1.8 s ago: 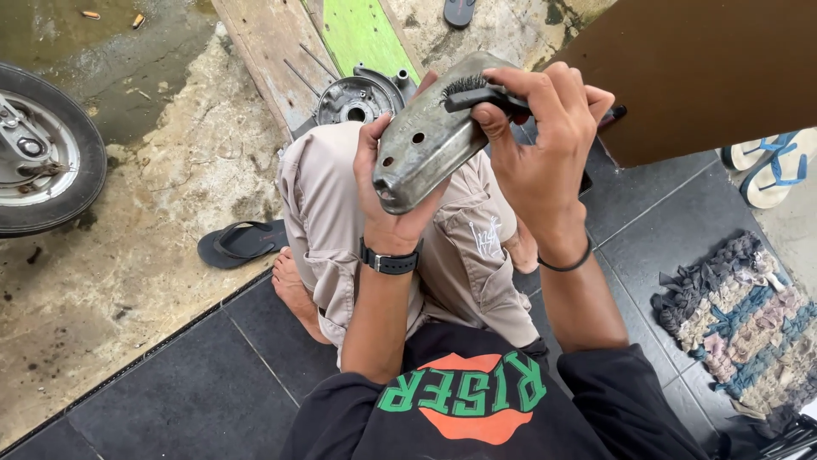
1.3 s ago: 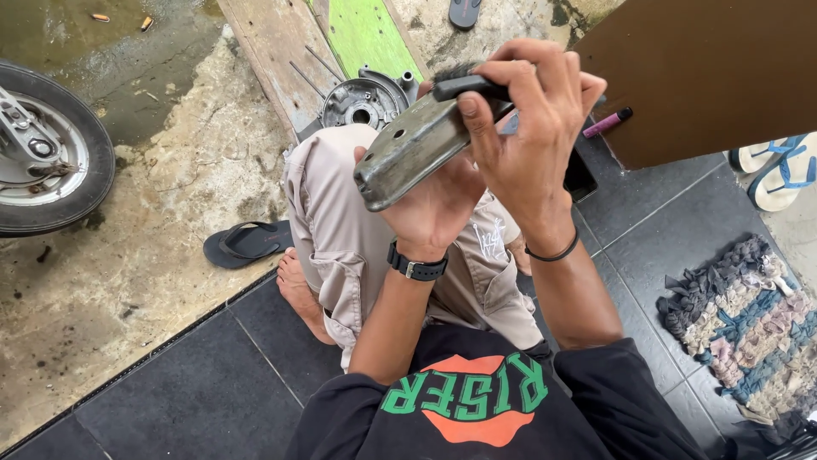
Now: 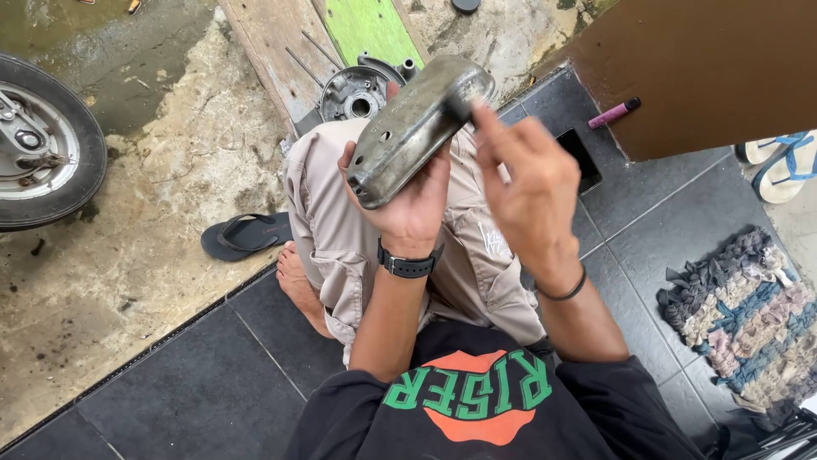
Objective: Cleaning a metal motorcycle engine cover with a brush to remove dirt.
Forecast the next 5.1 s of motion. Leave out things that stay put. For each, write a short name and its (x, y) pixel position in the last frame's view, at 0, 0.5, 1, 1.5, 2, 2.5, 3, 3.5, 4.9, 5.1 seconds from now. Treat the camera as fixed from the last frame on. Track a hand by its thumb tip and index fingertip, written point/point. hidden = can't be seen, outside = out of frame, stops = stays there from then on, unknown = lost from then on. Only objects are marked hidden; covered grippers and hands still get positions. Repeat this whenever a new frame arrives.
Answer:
metal engine cover: (419, 132) (430, 123) (434, 119) (443, 138) (418, 133) (421, 151) (424, 153) (423, 150) (425, 151) (430, 142)
black wire brush: (495, 141) (522, 119) (534, 99) (550, 108) (526, 121) (524, 137) (497, 161) (466, 179) (518, 149) (531, 135)
left hand: (349, 143)/(393, 85) (367, 131)/(421, 91) (378, 138)/(417, 105) (432, 146)/(425, 130) (389, 141)/(384, 113) (395, 170)/(386, 134) (377, 152)/(385, 140) (396, 144)/(402, 102) (393, 144)/(402, 100) (394, 141)/(414, 95)
right hand: (481, 139)/(477, 101) (479, 118)/(501, 70) (470, 114)/(489, 56) (489, 147)/(504, 75) (477, 119)/(499, 69) (498, 136)/(512, 104) (479, 146)/(478, 157) (450, 173)/(452, 157) (493, 135)/(503, 128) (491, 120)/(512, 105)

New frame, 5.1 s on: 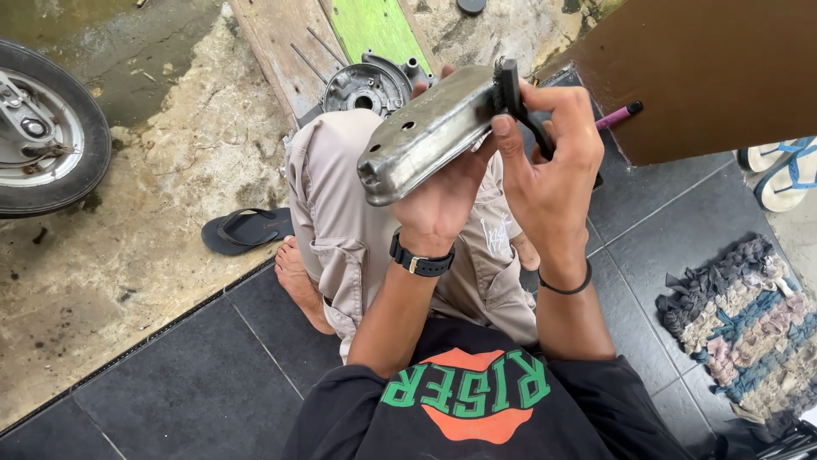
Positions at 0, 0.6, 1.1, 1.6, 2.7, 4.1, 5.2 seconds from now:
metal engine cover: (431, 134) (435, 102) (444, 89) (434, 111) (424, 107) (423, 113) (418, 121)
black wire brush: (534, 128) (555, 47) (580, 48) (567, 74) (522, 116) (439, 171) (490, 128)
left hand: (395, 132)/(417, 87) (393, 112)/(422, 64) (354, 131)/(408, 46) (352, 110)/(409, 73) (382, 127)/(382, 111) (381, 138)/(380, 134) (367, 145)/(378, 139)
right hand: (494, 112)/(515, 97) (516, 19)/(519, 50) (556, 18)/(564, 27) (527, 54)/(542, 60) (483, 103)/(524, 67) (438, 162)/(423, 128) (471, 106)/(472, 103)

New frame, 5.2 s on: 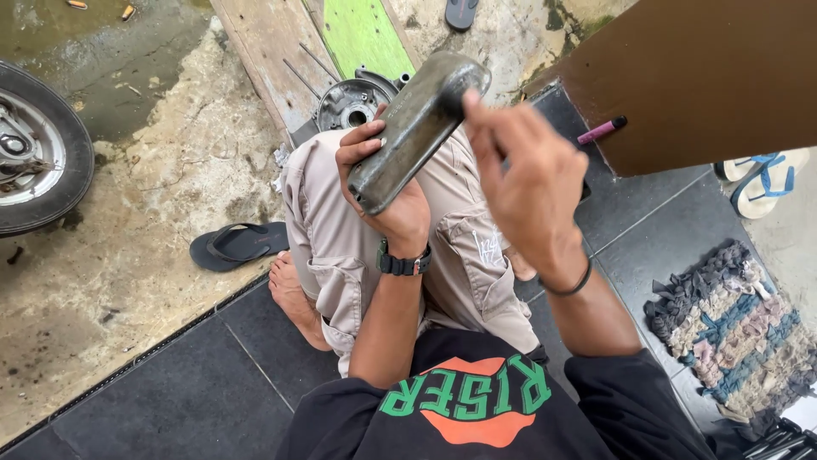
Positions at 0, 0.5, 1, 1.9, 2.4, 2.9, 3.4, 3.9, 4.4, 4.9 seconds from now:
black wire brush: (489, 138) (477, 158) (445, 181) (448, 178) (451, 178) (444, 192) (449, 185) (478, 153) (513, 132) (518, 137)
left hand: (367, 155)/(378, 150) (364, 159)/(373, 155) (366, 157)/(370, 152) (365, 156)/(370, 151) (381, 156)/(378, 152) (383, 157)/(372, 157) (374, 157)/(373, 155) (379, 152)/(378, 151) (384, 152)/(380, 152) (389, 153)/(384, 155)
right hand: (470, 116)/(470, 114) (462, 138)/(456, 122) (442, 169)/(426, 135) (444, 169)/(431, 140) (450, 173)/(435, 139) (440, 193)/(421, 155) (437, 178)/(429, 161) (463, 131)/(460, 139) (490, 113)/(496, 98) (497, 116)/(498, 100)

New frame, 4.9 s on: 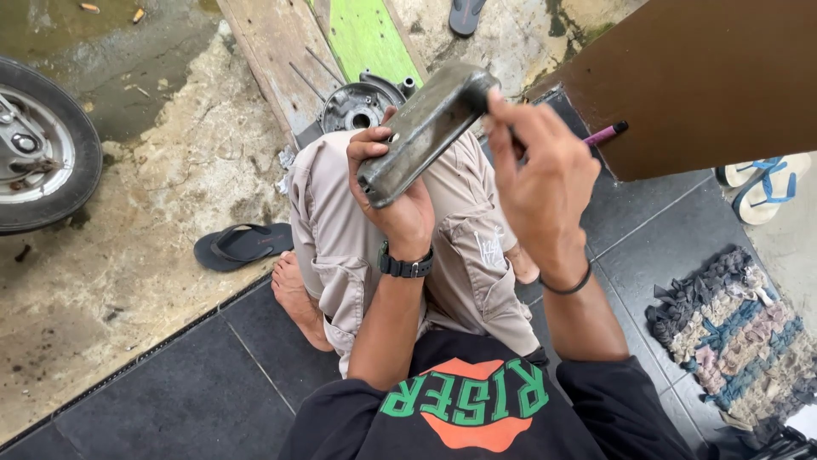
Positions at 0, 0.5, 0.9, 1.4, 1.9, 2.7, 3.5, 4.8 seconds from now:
black wire brush: (513, 138) (537, 110) (546, 101) (547, 99) (549, 104) (486, 154) (469, 168) (507, 153)
right hand: (493, 118)/(494, 102) (495, 112)/(489, 102) (478, 107)/(511, 98) (478, 109)/(513, 100) (477, 101)/(516, 100) (428, 156)/(460, 153) (417, 182)/(441, 185) (459, 139)/(467, 148)

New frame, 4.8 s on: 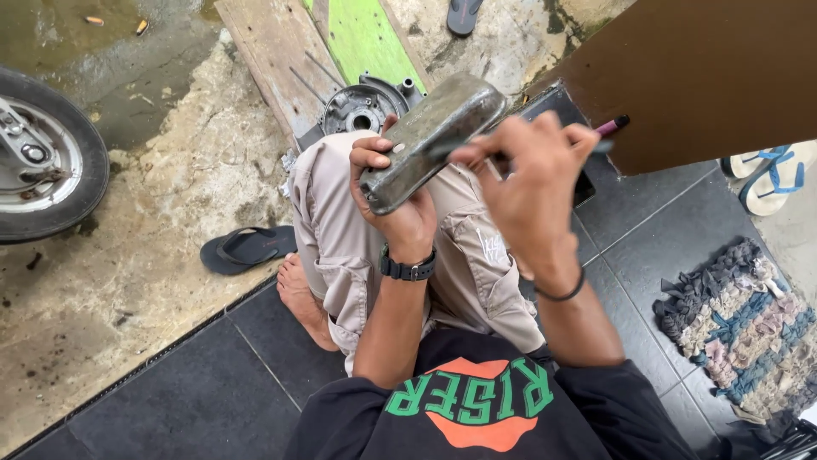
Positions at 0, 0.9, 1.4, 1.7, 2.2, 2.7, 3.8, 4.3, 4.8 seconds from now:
metal engine cover: (431, 141) (426, 143) (426, 145) (425, 144) (421, 141) (418, 137) (417, 144) stops
black wire brush: (504, 153) (515, 140) (496, 157) (511, 146) (523, 137) (514, 133) (482, 163) (496, 149) (471, 173)
left hand: (385, 160)/(382, 170) (377, 163)/(378, 173) (376, 167)/(377, 177) (371, 163)/(376, 177) (377, 162)/(375, 171) (364, 158)/(366, 169) (361, 165)/(365, 175) (349, 163)/(363, 178) (355, 162)/(366, 179)
right hand: (456, 140)/(463, 149) (466, 123)/(476, 137) (445, 140)/(456, 153) (468, 128)/(469, 142) (479, 120)/(482, 133) (469, 121)/(474, 129) (449, 142)/(460, 149) (451, 125)/(478, 142) (428, 154)/(452, 166)

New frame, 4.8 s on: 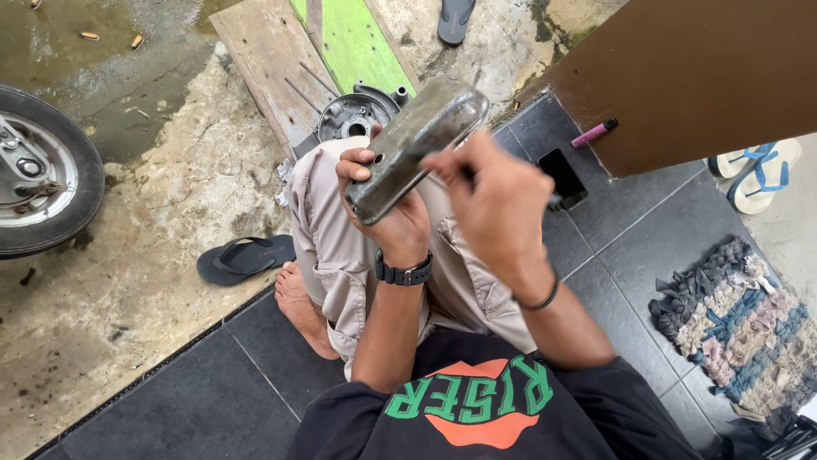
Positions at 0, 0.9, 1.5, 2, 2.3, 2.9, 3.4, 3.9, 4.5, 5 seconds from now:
metal engine cover: (416, 149) (422, 153) (422, 154) (424, 148) (422, 149) (428, 152) (427, 153) (426, 151) (437, 148) (438, 149)
black wire brush: (467, 174) (510, 150) (458, 191) (453, 195) (509, 150) (498, 169) (485, 179) (463, 198) (488, 176) (508, 159)
left hand: (353, 164)/(364, 181) (360, 170)/(372, 186) (364, 166)/(371, 185) (374, 162)/(375, 182) (359, 163)/(371, 181) (370, 165)/(379, 184) (374, 169)/(379, 184) (372, 168)/(379, 186) (393, 158)/(393, 173) (389, 158)/(392, 174)
right hand: (424, 156)/(448, 167) (463, 126)/(493, 141) (425, 183)/(441, 193) (422, 179)/(438, 195) (466, 127)/(492, 143) (455, 150)/(477, 166) (444, 160)/(465, 175) (424, 190)/(443, 200) (430, 188)/(454, 175) (457, 165)/(479, 162)

